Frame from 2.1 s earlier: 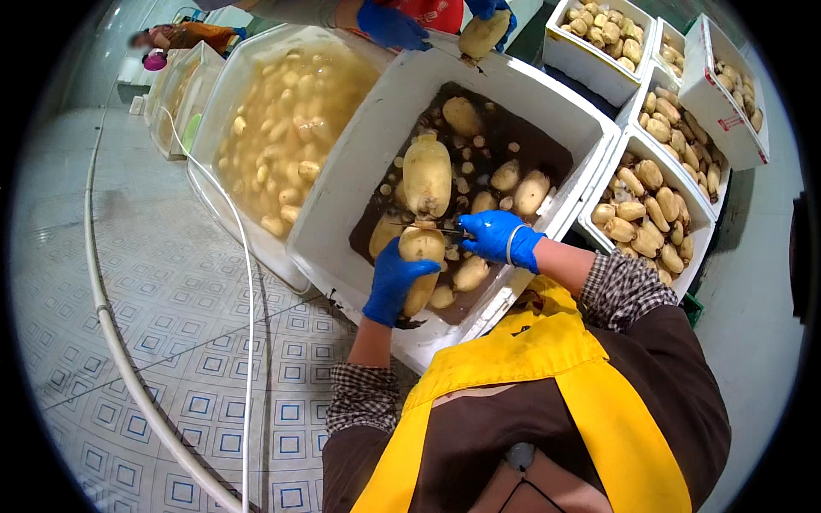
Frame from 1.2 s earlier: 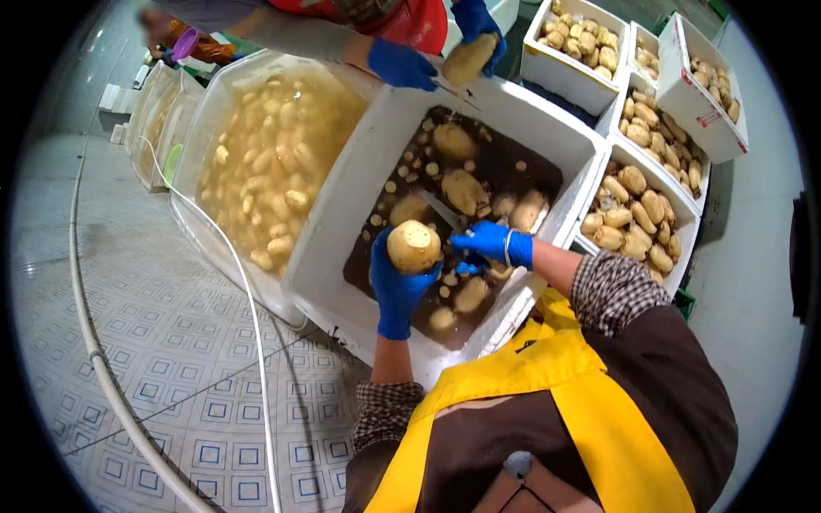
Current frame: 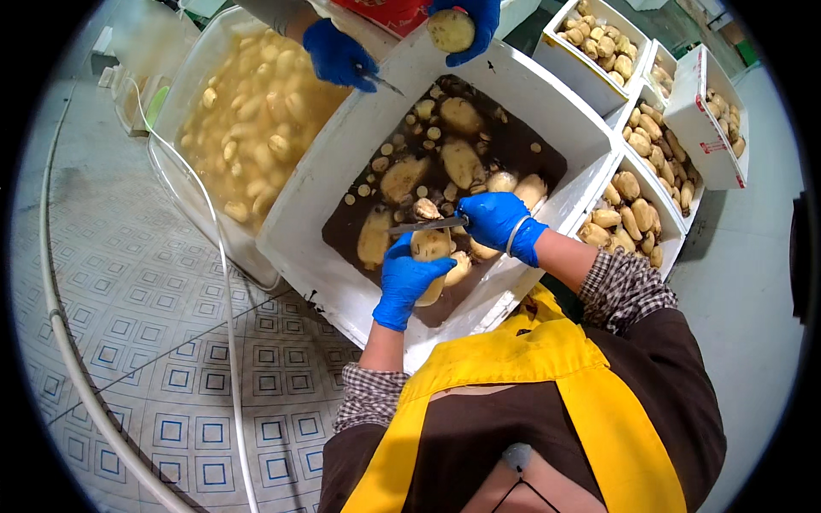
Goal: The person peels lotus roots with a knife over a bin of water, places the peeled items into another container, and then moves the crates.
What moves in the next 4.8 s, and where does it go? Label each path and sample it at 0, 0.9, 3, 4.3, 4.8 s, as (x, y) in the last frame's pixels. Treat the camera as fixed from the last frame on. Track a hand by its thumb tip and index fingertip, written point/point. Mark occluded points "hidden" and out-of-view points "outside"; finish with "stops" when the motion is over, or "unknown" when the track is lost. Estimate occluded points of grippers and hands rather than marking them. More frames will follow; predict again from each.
knife with wooden handle: (436, 224) (436, 206) (462, 228) (415, 209) (419, 217)
plump lotus root segment: (430, 256) (436, 243) (232, 174) hidden hidden
long large lotus root: hidden hidden hidden (403, 257) (420, 258)
left hand: (454, 261)/(435, 236) (440, 253)/(417, 216) (210, 170)/(224, 158) (415, 246)/(390, 234) (438, 249)/(410, 235)
right hand: (467, 225)/(465, 218) (432, 225)/(448, 224) (465, 231)/(462, 225) (446, 213)/(448, 209) (450, 224)/(451, 218)

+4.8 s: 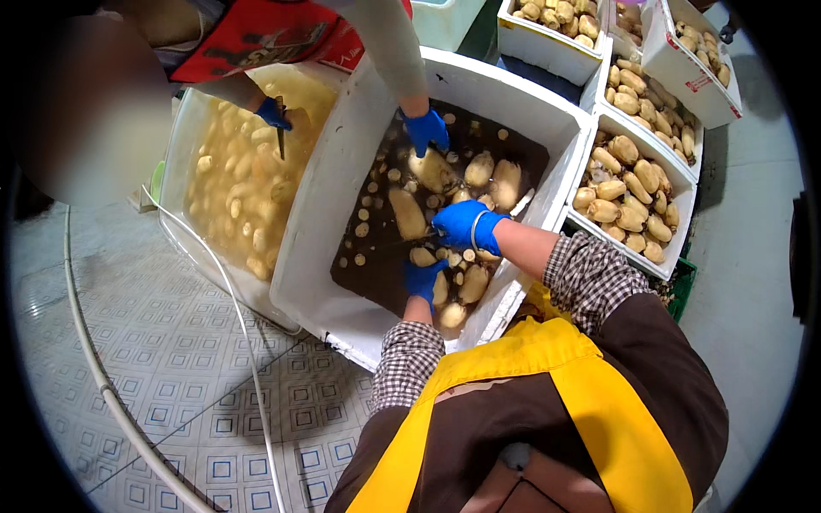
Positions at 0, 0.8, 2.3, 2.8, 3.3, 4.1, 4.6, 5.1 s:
knife with wooden handle: (410, 240) (418, 258) (392, 227) (419, 211) (405, 193) (396, 203) (403, 199) (487, 170)
long large lotus root: (430, 273) (429, 296) (425, 292) (401, 279) (410, 278) (412, 282) (418, 278) (458, 264)
left hand: (444, 262)/(416, 253) (444, 281)/(412, 272) (420, 282)/(419, 263) (416, 288)/(394, 253) (432, 296)/(371, 258) (418, 302)/(392, 265) (406, 281)/(411, 263) (465, 278)/(443, 235)
right hand: (441, 240)/(443, 234) (451, 256)/(451, 253) (399, 254)/(401, 250) (429, 241)/(433, 243) (409, 222)/(402, 237) (402, 240)/(397, 232) (412, 240)/(406, 229) (473, 214)/(466, 208)

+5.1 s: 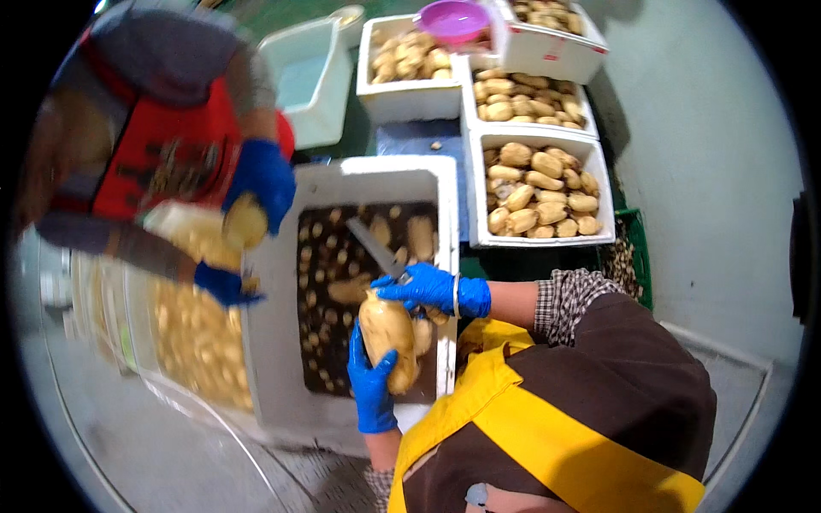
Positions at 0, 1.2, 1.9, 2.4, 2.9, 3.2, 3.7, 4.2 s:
knife with wooden handle: (378, 253) (572, 177) (536, 195) (535, 174) (487, 167) outside (404, 68) (389, 226)
long large lotus root: (387, 341) (521, 200) (505, 222) (493, 183) (480, 204) outside hidden hidden
left hand: (395, 351)/(368, 321) (463, 274)/(433, 244) (456, 281)/(433, 261) (453, 290)/(431, 275) (451, 296)/(421, 281) (444, 293)/(419, 283) (459, 266)/(438, 253) (447, 270)/(433, 261)
right hand: (378, 296)/(378, 291) (545, 187)/(546, 185) (519, 208)/(520, 207) (517, 174)/(515, 178) (480, 185)/(489, 185) outside (404, 87)/(403, 85) (401, 238)/(380, 220)

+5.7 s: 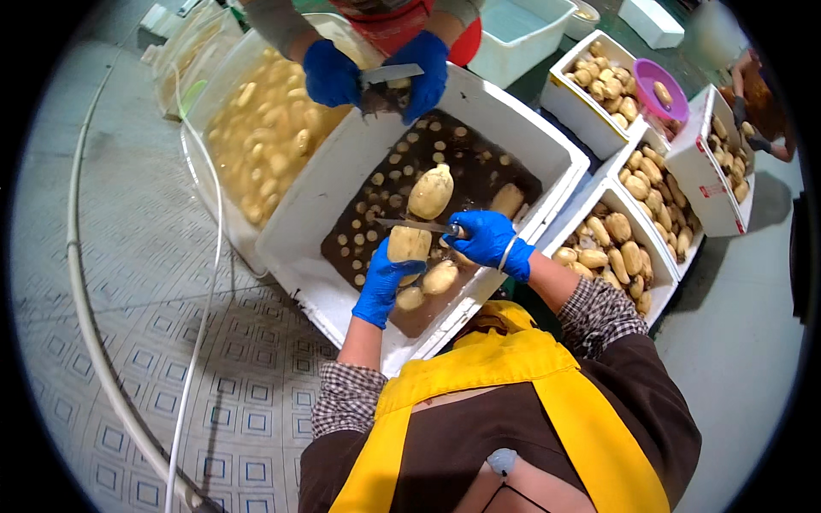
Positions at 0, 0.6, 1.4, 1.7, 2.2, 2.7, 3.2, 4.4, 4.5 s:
knife with wooden handle: (421, 226) (406, 243) (404, 223) (403, 214) (405, 246) (410, 261) (423, 231) (471, 215) (474, 220)
short oval lotus root: (408, 250) (399, 268) (379, 258) (391, 265) (393, 265) (397, 271) (345, 261) hidden hidden
left hand: (423, 261)/(412, 235) (418, 283)/(396, 266) (404, 267)/(371, 236) (408, 279)/(380, 240) (393, 258)/(393, 242) (419, 281)/(397, 257) (339, 252)/(335, 241) (457, 178)/(449, 159) (461, 180)/(456, 161)
right hand: (450, 239)/(453, 234) (437, 254)/(439, 249) (461, 269)/(459, 262) (409, 240)/(403, 258) (421, 273)/(407, 257) (438, 257)/(433, 253) (438, 251)/(446, 252) (474, 227)/(475, 218) (480, 233)/(482, 223)

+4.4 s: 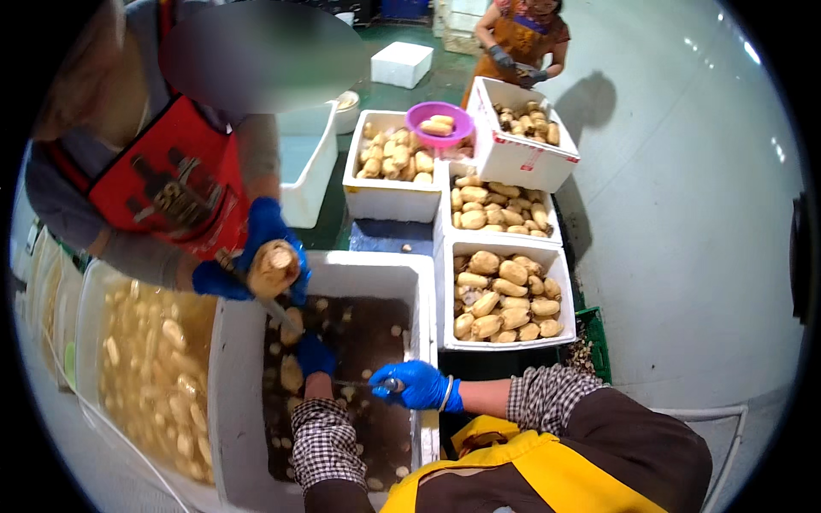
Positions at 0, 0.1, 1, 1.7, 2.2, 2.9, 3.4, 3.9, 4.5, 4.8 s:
knife with wooden handle: (368, 385) (373, 386) (343, 426) (338, 373) (336, 444) (338, 406) (331, 419) (330, 439) (330, 418) (344, 398)
small lotus root with knobby tip: hidden hidden (322, 448) (324, 444) (317, 438) (305, 466) (317, 461) (330, 455) (235, 477) (173, 482)
left hand: (332, 341)/(314, 329) (336, 339)/(321, 326) (319, 468)/(308, 445) (330, 462)/(305, 443) (291, 450)/(308, 428) (280, 473)/(288, 442) (350, 461)/(309, 444) (361, 462)/(329, 444) (245, 476)/(230, 464) (162, 475)/(161, 464)
right hand: (378, 393)/(372, 383) (386, 393)/(381, 383) (355, 429)/(354, 427) (346, 430)/(326, 418) (357, 425)/(342, 422) (355, 407)/(354, 397) (351, 422)/(350, 416) (355, 418)/(349, 415) (366, 415)/(368, 407) (374, 402)/(376, 395)

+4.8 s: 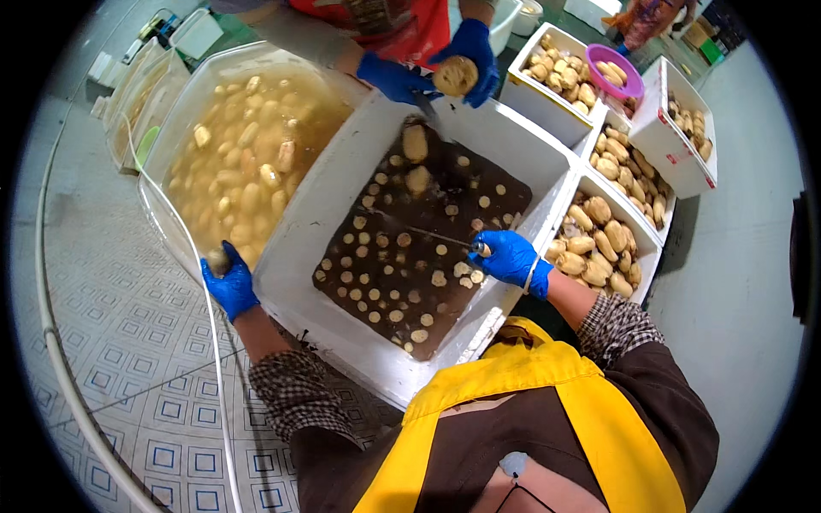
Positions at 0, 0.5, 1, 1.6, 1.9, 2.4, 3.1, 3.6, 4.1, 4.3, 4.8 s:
knife with wooden handle: (448, 239) (479, 241) (447, 230) (398, 239) (403, 267) (405, 277) (407, 228) (411, 287) (427, 263) (413, 225) (422, 197)
two-segment lotus root: (416, 156) (416, 156) (447, 210) (456, 311) (408, 314) (401, 322) (405, 318) (434, 333) (430, 363) (398, 347) (426, 310)
left hand: (210, 252)/(217, 241) (411, 206)/(396, 195) (420, 235)/(410, 234) (430, 304)/(405, 275) (418, 304)/(395, 275) (421, 317)/(399, 284) (417, 302)/(380, 270) (426, 313)/(392, 280) (422, 318)/(382, 288) (406, 309)/(368, 280) (424, 324)/(408, 295)
right hand: (473, 255)/(476, 251) (483, 247)/(480, 243) (473, 249)/(471, 249) (414, 272)/(412, 261) (435, 261)/(427, 251) (441, 271)/(435, 262) (424, 268)/(417, 262) (447, 280)/(438, 271) (461, 273)/(457, 268) (434, 261)/(430, 256) (419, 247)/(415, 228)

